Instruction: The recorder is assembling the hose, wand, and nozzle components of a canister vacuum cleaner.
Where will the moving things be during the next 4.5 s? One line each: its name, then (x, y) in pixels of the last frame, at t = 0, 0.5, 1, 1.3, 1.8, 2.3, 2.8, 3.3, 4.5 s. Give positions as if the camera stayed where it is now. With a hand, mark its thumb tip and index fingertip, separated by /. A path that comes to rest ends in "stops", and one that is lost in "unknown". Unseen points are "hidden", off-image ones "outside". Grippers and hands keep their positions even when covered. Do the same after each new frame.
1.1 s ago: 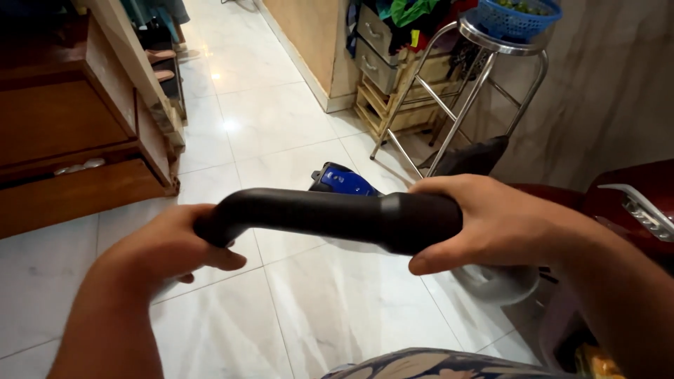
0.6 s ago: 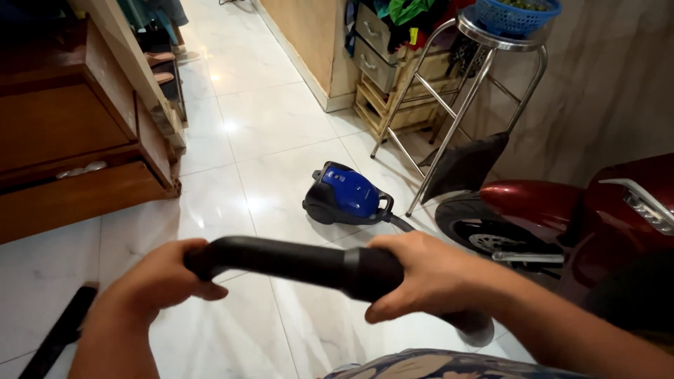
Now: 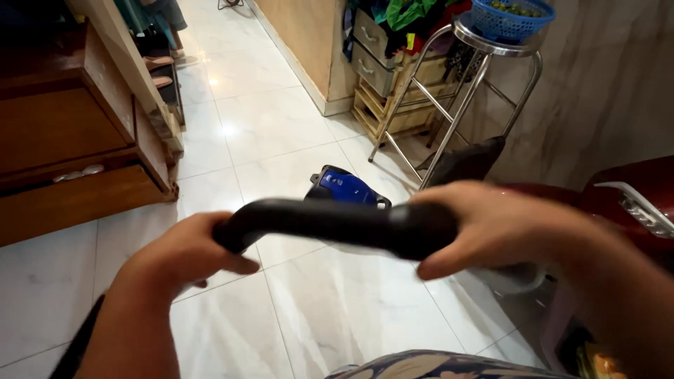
black vacuum handle with attached hose, wand and floor nozzle: (332, 221) (325, 222) (314, 247) (317, 234) (305, 248) (345, 210) (277, 227) (299, 189) (286, 232)
left hand: (260, 267)/(250, 244) (255, 262)/(245, 237) (249, 281)/(242, 257) (240, 276)/(230, 251) (234, 281)/(226, 255) (264, 255)/(256, 231) (199, 265)/(192, 234) (217, 243)/(205, 217) (212, 266)/(201, 242)
right hand: (420, 278)/(401, 235) (417, 279)/(392, 232) (394, 311)/(379, 263) (411, 294)/(382, 252) (378, 305)/(353, 245) (435, 277)/(411, 222) (372, 274)/(355, 223) (408, 250)/(392, 197) (389, 294)/(362, 243)

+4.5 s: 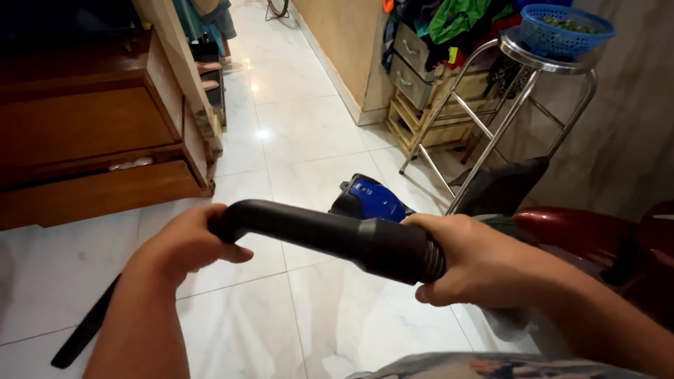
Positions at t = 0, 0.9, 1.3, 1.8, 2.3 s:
black vacuum handle with attached hose, wand and floor nozzle: (321, 232) (324, 217) (327, 209) (325, 218) (293, 242)
left hand: (249, 258)/(240, 235) (259, 232)/(244, 213) (261, 211)/(240, 200) (258, 241)/(241, 219) (246, 248)/(231, 219)
right hand: (419, 299)/(395, 248) (390, 285)/(392, 250) (417, 262)/(397, 202) (408, 285)/(377, 226) (355, 301)/(345, 243)

